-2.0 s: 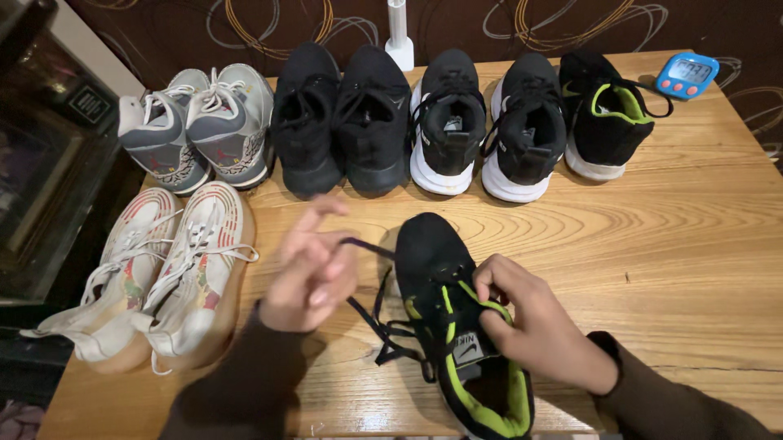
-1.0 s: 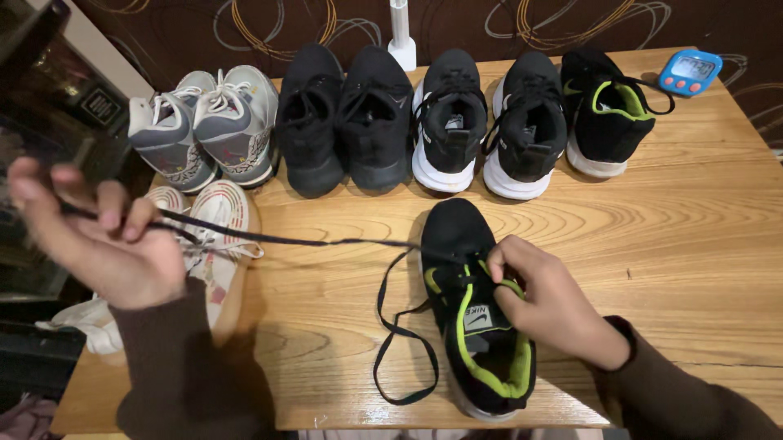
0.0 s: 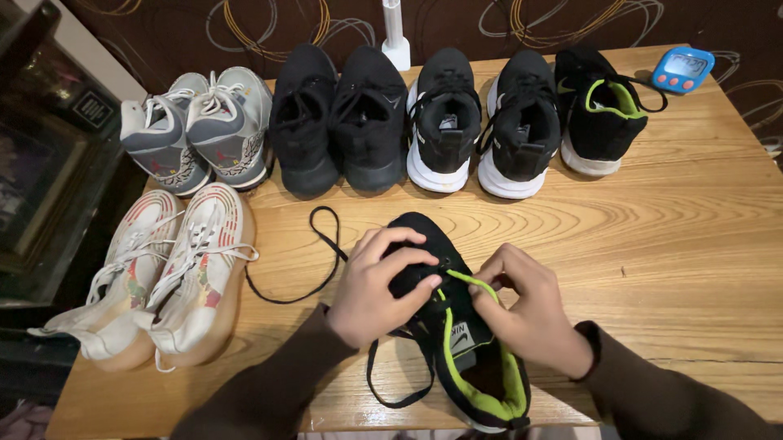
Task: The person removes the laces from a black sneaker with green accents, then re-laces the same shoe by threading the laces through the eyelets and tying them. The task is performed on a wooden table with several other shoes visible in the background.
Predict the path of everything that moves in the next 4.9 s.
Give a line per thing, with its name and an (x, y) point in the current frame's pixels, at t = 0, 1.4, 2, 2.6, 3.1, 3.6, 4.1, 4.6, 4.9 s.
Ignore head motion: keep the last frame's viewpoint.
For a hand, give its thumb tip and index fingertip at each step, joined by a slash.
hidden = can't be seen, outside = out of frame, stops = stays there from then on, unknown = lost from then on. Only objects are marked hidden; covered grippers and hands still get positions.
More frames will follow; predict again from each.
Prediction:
black sneaker with green accents: (462, 325) (455, 319) (459, 316) (462, 315) (461, 319) (463, 318) (486, 297) (464, 311) (464, 312)
black shoelace: (333, 257) (358, 230) (340, 233) (362, 219) (339, 222) (324, 236) (359, 221) (361, 222) (363, 238)
left hand: (436, 285)/(432, 263) (299, 202)/(308, 197) (237, 180)/(232, 168) (294, 193)/(272, 168) (245, 185)/(260, 187) (145, 196)/(186, 205) (227, 170)/(244, 169) (421, 276)/(412, 272) (441, 280)/(437, 262)
right hand: (476, 289)/(481, 285) (484, 294)/(497, 285) (491, 295)/(506, 285) (491, 296)/(508, 285) (485, 296)/(500, 283) (490, 295)/(505, 282) (515, 280)/(529, 271) (492, 286)/(505, 280) (488, 285)/(498, 285)

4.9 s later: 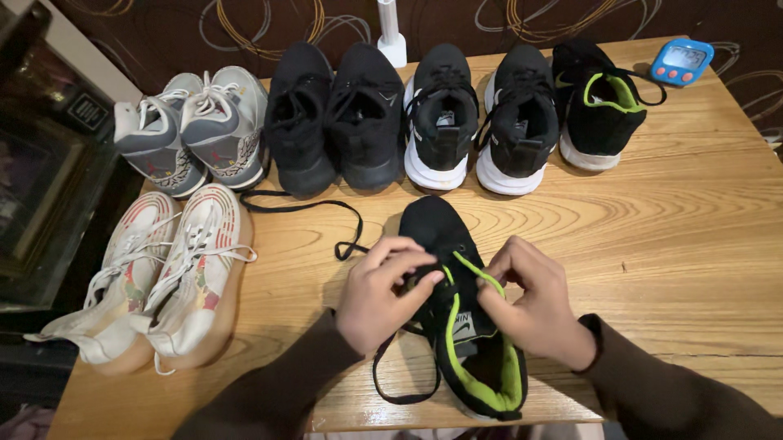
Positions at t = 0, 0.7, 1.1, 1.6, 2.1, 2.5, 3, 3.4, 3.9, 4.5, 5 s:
black sneaker with green accents: (461, 310) (454, 315) (470, 300) (472, 285) (476, 282) (460, 311) (461, 328) (467, 323) (489, 303) (493, 305) (480, 309)
black shoelace: (357, 238) (357, 240) (360, 248) (349, 240) (349, 241) (362, 236) (309, 213) (322, 223) (289, 215) (315, 264) (290, 265)
left hand: (437, 279)/(433, 260) (422, 293)/(416, 298) (267, 223)/(339, 192) (168, 179)/(203, 191) (94, 171)/(121, 158) (344, 216)/(331, 213) (430, 283)/(422, 268) (362, 248)/(368, 258) (34, 208)/(35, 215) (208, 197)/(172, 167) (431, 260)/(427, 252)
right hand: (485, 283)/(495, 282) (484, 289)/(493, 286) (506, 268)/(518, 264) (507, 261)/(518, 257) (504, 258)/(518, 254) (484, 287)/(498, 281) (472, 299)/(483, 292) (483, 281)/(498, 273) (511, 273)/(532, 255) (512, 280)/(523, 267) (493, 277)/(501, 268)

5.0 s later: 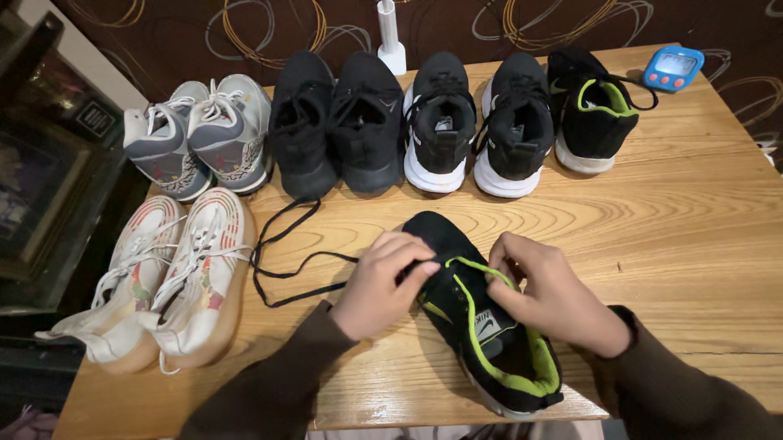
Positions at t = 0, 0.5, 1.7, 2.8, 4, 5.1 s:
black shoelace: (294, 269) (300, 267) (337, 224) (320, 300) (303, 277) (305, 276)
left hand: (432, 265)/(428, 257) (242, 182)/(258, 187) (347, 271)/(341, 281) (312, 212)/(307, 213) (436, 270)/(438, 259) (444, 283)/(456, 269)
right hand: (493, 282)/(501, 273) (488, 288)/(499, 278) (496, 282)/(509, 271) (489, 272)/(485, 273) (469, 285)/(464, 268) (515, 240)/(516, 244)

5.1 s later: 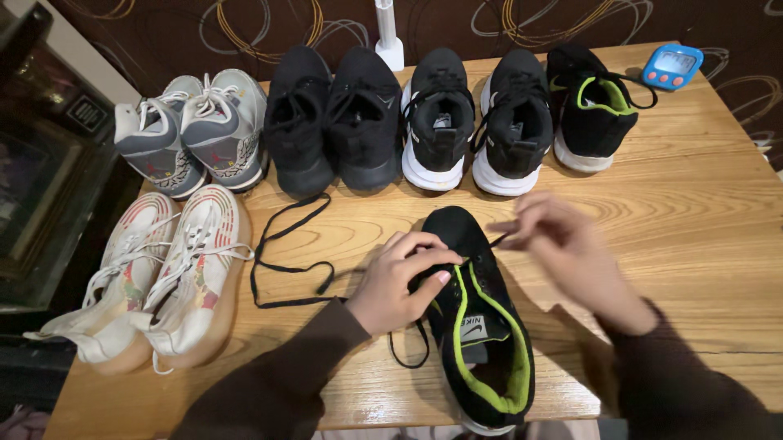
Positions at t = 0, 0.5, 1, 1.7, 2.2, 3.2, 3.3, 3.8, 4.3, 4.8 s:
black sneaker with green accents: (473, 318) (481, 314) (476, 315) (466, 315) (459, 320) (461, 316) (460, 317) (461, 316) (458, 315) (454, 315)
black shoelace: (306, 269) (324, 271) (365, 276) (325, 272) (322, 275) stops
left hand: (445, 278)/(457, 264) (489, 283)/(484, 247) (337, 158)/(364, 173) (460, 264)/(468, 254) (457, 279)/(446, 277) (450, 267)/(448, 262) (449, 267)/(446, 262) (444, 262)/(440, 263) (447, 266)/(445, 261) (444, 268)/(438, 267)
right hand: (516, 235)/(517, 240) (519, 266)/(528, 258) (477, 294)/(484, 260) (503, 278)/(483, 265) (492, 285)/(472, 268) (473, 271)/(466, 251) (469, 269)/(462, 248) (468, 272)/(463, 254) (473, 271)/(466, 260) (467, 272)/(461, 261)

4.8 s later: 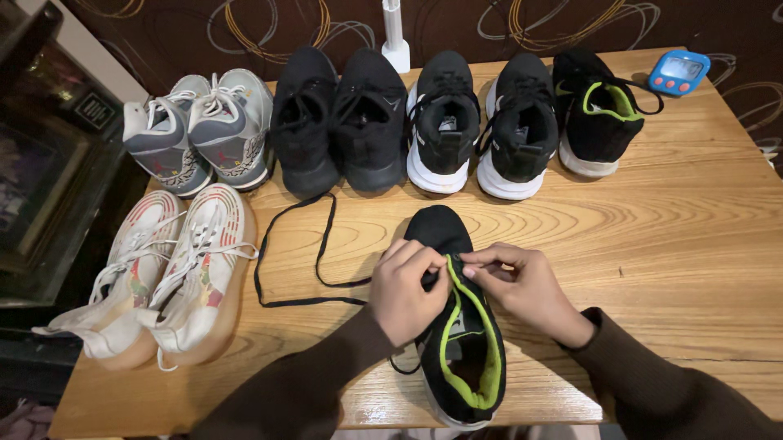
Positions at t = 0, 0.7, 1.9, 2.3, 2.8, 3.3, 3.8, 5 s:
black shoelace: (318, 274) (321, 272) (512, 247) (490, 252) (545, 243) (508, 282) (331, 266) (349, 256)
left hand: (446, 268)/(439, 267) (446, 257)/(441, 250) (413, 237)/(425, 227) (447, 306)/(445, 218) (427, 280)/(426, 226) (397, 367)/(383, 342) (203, 169)/(210, 168) (443, 265)/(457, 260)
right hand: (469, 273)/(463, 261) (473, 257)/(466, 243) (606, 198)/(620, 180) (492, 255)/(492, 248) (658, 188)/(638, 199) (522, 236)/(510, 221) (533, 229)/(530, 215) (503, 270)/(496, 234)

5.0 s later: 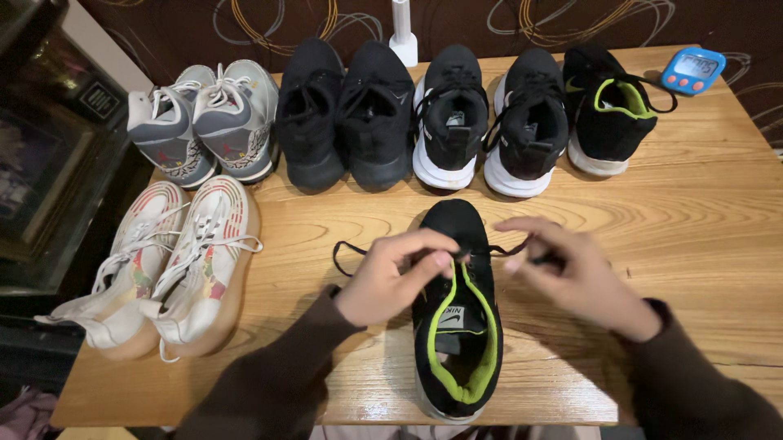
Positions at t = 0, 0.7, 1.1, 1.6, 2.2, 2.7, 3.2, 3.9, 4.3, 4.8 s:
black shoelace: (355, 249) (356, 249) (345, 248) (344, 249) (349, 245) (348, 244) (347, 245) (581, 262) (603, 251) (576, 245)
left hand: (450, 260)/(463, 256) (461, 286)/(473, 248) (434, 242)/(448, 223) (446, 265)/(447, 249) (459, 261)/(458, 253) (454, 276)/(448, 251) (464, 274)/(452, 246) (429, 236)/(442, 239) (434, 243)/(445, 238) (438, 245)/(446, 237)
right hand: (509, 266)/(502, 230) (490, 281)/(489, 279) (471, 298)/(487, 262) (503, 280)/(492, 268) (500, 279)/(483, 271) (494, 282)/(473, 275) (487, 268)/(473, 266) (644, 214)/(645, 193) (487, 273)/(483, 251) (603, 239)/(593, 249)

